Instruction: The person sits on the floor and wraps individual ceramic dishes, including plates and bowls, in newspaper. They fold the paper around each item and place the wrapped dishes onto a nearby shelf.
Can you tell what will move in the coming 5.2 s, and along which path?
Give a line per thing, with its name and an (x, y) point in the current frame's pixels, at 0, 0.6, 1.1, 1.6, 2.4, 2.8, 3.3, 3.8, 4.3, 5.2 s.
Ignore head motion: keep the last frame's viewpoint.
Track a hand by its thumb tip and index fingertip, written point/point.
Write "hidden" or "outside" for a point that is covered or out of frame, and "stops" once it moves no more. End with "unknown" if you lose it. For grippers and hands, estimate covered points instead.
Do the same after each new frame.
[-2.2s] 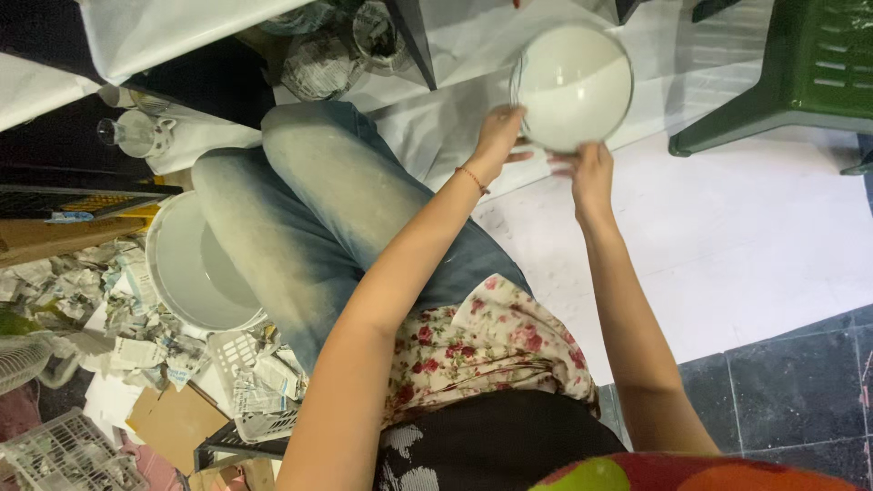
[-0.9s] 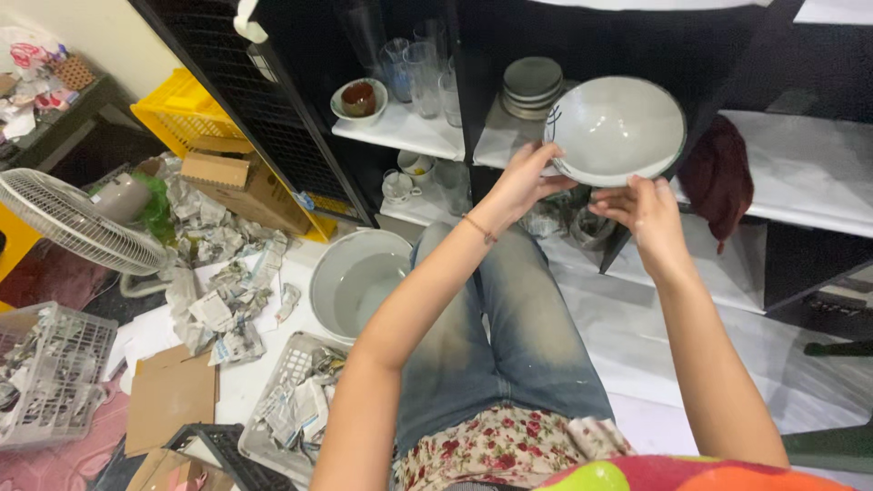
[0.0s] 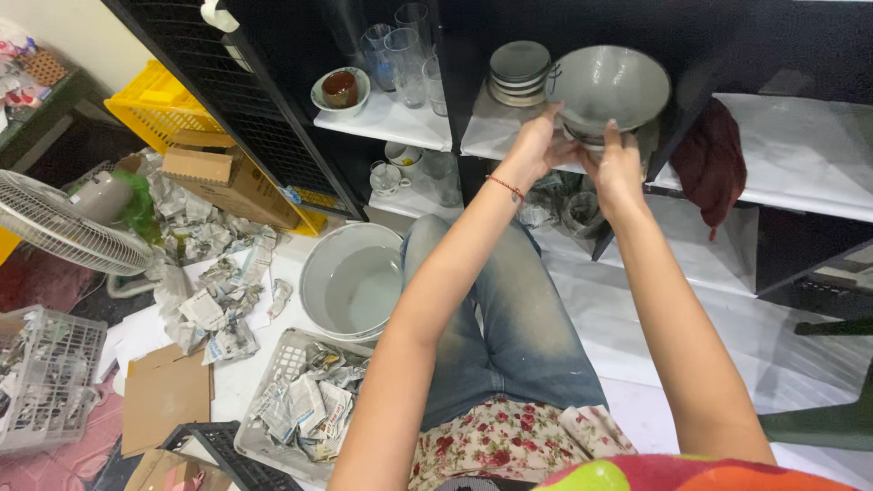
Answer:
newspaper sheet with blue headline and photo: (582, 213) (582, 213) (582, 213) (595, 243) (618, 307) (563, 319) (491, 316) (509, 335) (513, 332) (380, 275)
left hand: (558, 105)/(564, 119) (565, 214)/(573, 191) (583, 273)/(586, 262) (578, 269)/(570, 252) (613, 345)/(621, 282) (562, 355)/(553, 294) (505, 345)/(465, 291) (511, 369)/(484, 298) (500, 362)/(498, 309) (375, 275)/(347, 259)
right hand: (613, 121)/(604, 121) (595, 210)/(597, 197) (580, 255)/(601, 228) (597, 260)/(595, 261) (613, 341)/(619, 331) (579, 340)/(598, 309) (537, 352)/(527, 355) (514, 360)/(513, 323) (522, 361)/(532, 328) (451, 277)/(466, 268)

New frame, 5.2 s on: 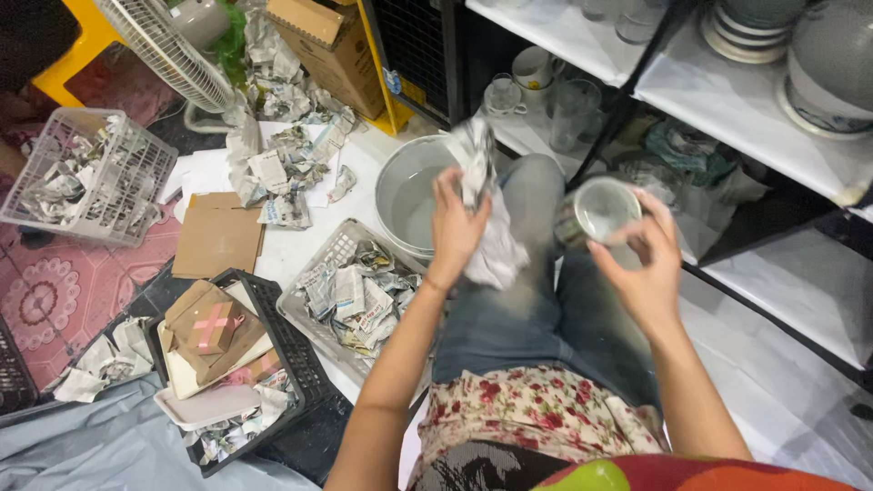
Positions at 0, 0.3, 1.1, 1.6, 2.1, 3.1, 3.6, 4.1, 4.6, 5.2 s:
striped ceramic mug: (600, 213) (544, 132) (528, 116) (522, 114) (538, 116) stops
newspaper sheet with blue headline and photo: (486, 205) (431, 186) (503, 184) (507, 184) (513, 184) (512, 155) (579, 208) (604, 179) (608, 234) (564, 259)
left hand: (487, 203)/(465, 175) (487, 152)/(483, 149) (519, 146)/(503, 116) (514, 147)/(501, 117) (517, 142)/(513, 119) (489, 110)/(505, 103) (549, 166)/(582, 166) (525, 221)/(543, 195) (519, 234)/(525, 224) (465, 251)/(481, 240)
right hand: (593, 240)/(617, 237) (538, 142)/(561, 138) (524, 133)/(536, 125) (520, 138)/(526, 114) (569, 112)/(572, 109) (513, 160)/(525, 131) (565, 226)/(595, 164) (638, 222)/(661, 202) (657, 247)/(659, 246) (625, 259)/(627, 262)

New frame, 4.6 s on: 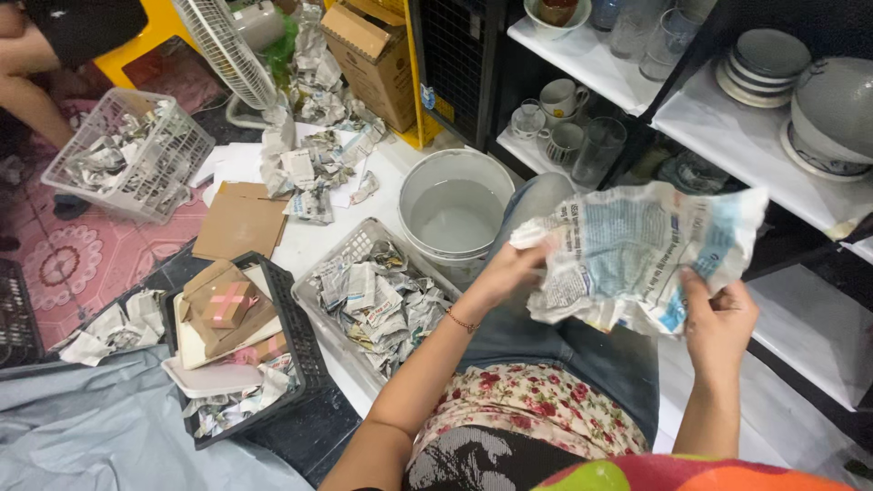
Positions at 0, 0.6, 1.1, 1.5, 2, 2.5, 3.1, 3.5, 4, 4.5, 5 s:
newspaper sheet with blue headline and photo: (638, 256) (590, 278) (563, 244) (467, 219) (541, 285) (528, 240) (547, 196) (497, 234) (494, 269) (530, 276) (523, 258)
left hand: (551, 248)/(555, 240) (492, 262)/(510, 252) (465, 242)/(465, 253) (479, 263)/(487, 266) (500, 297)/(491, 213) (458, 290)/(450, 215) (432, 222)/(438, 207) (476, 258)/(488, 245) (464, 263)/(460, 213) (482, 325)/(507, 278) (475, 306)/(501, 251)
right hand: (687, 272)/(688, 273) (650, 284)/(652, 287) (650, 292)/(636, 297) (544, 288)/(576, 235) (568, 273)/(577, 246) (587, 201)/(585, 194) (609, 213)/(608, 201) (507, 315)/(477, 300) (543, 284)/(532, 280) (583, 207)/(576, 204) (608, 239)/(536, 216)

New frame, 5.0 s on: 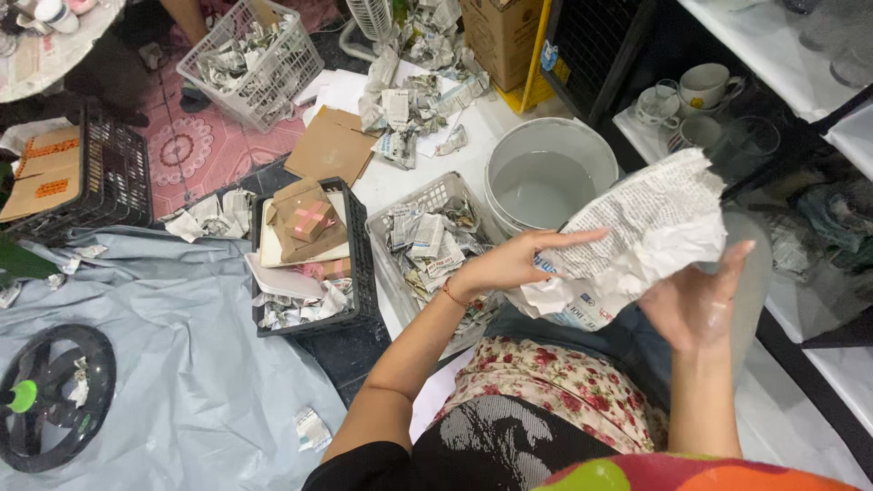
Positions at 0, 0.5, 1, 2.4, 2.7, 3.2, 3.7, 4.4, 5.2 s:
newspaper sheet with blue headline and photo: (630, 245) (627, 249) (599, 273) (630, 265) (642, 258) (653, 263) (632, 281) (603, 294) (604, 273)
left hand: (557, 282)/(607, 231) (569, 292)/(615, 238) (534, 294)/(581, 286) (583, 278)/(602, 253) (594, 311)/(619, 290) (585, 311)/(613, 296) (608, 284)/(613, 237) (575, 262)/(575, 271) (600, 270)/(601, 234)
right hand: (755, 248)/(658, 204) (653, 253)/(663, 226) (650, 270)/(647, 249) (663, 252)/(668, 244) (685, 248)/(680, 242) (694, 247)/(701, 247) (675, 259)/(700, 258) (638, 312)/(627, 277) (600, 285)/(615, 265)

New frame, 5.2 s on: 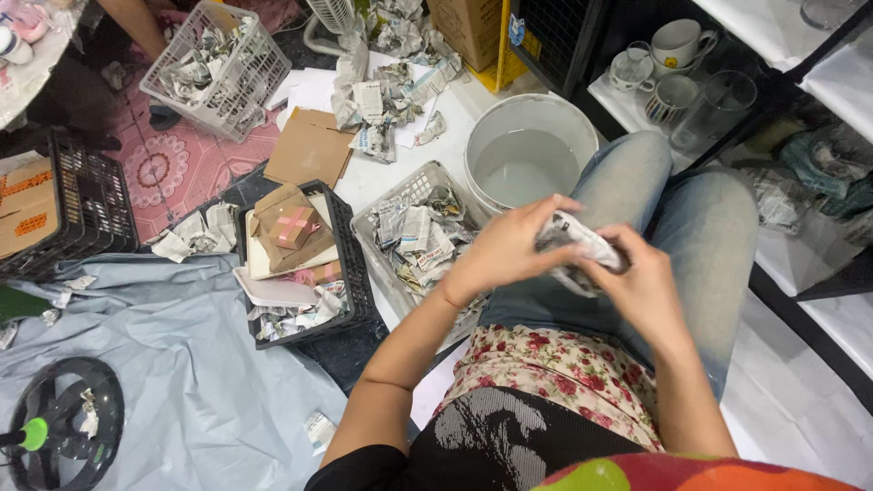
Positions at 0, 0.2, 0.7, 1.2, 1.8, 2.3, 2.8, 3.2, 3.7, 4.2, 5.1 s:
newspaper sheet with blue headline and photo: (577, 250) (560, 267) (507, 243) (454, 237) (423, 238) (397, 229) stops
crumpled newspaper sheet: (776, 200) (776, 200) (776, 200) hidden hidden hidden hidden hidden (815, 149) (811, 158) (858, 138)
left hand: (574, 247)/(571, 210) (572, 228)/(559, 215) (493, 192)/(491, 192) (435, 194)/(434, 196) (404, 237)/(394, 232) (457, 245)/(447, 235) (553, 191)/(563, 171) (752, 191)/(770, 176) (808, 146)/(804, 162) (797, 150)/(787, 165) (723, 143)/(786, 169)
right hand: (579, 261)/(591, 239) (568, 248)/(572, 233) (526, 223)/(532, 228) (464, 254)/(463, 251) (480, 249)/(476, 247) (479, 250)/(475, 234) (579, 164)/(556, 159) (794, 174)/(776, 156) (799, 193)/(804, 187) (804, 186)/(800, 187) (776, 211)/(796, 196)

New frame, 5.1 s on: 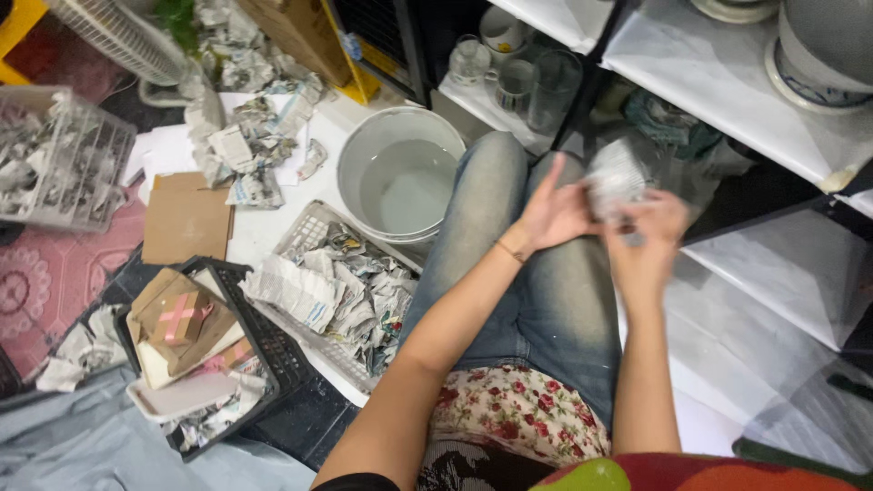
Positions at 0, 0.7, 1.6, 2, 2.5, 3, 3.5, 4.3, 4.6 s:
small blue-rimmed dish: hidden hidden hidden (588, 239) (591, 243) (680, 177) (691, 67) (680, 44) (685, 42)
crumpled newspaper sheet: (617, 181) (547, 228) (565, 236) (569, 249) (570, 243) (580, 213) (596, 170) (628, 154) (638, 152)
left hand: (557, 159)/(614, 173) (508, 189)/(562, 203) (561, 229)/(569, 235) (570, 245)/(573, 237) (553, 206)/(568, 218) (559, 183)/(551, 182) (657, 93)/(629, 68) (653, 66)/(637, 35) (662, 70)/(641, 34)
right hand: (609, 220)/(620, 205) (620, 222)/(620, 214) (599, 241)/(608, 215) (624, 229)/(647, 221) (600, 246)/(601, 236) (707, 199)/(706, 201) (706, 83)/(712, 96) (787, 77)/(797, 82) (808, 95)/(801, 84)

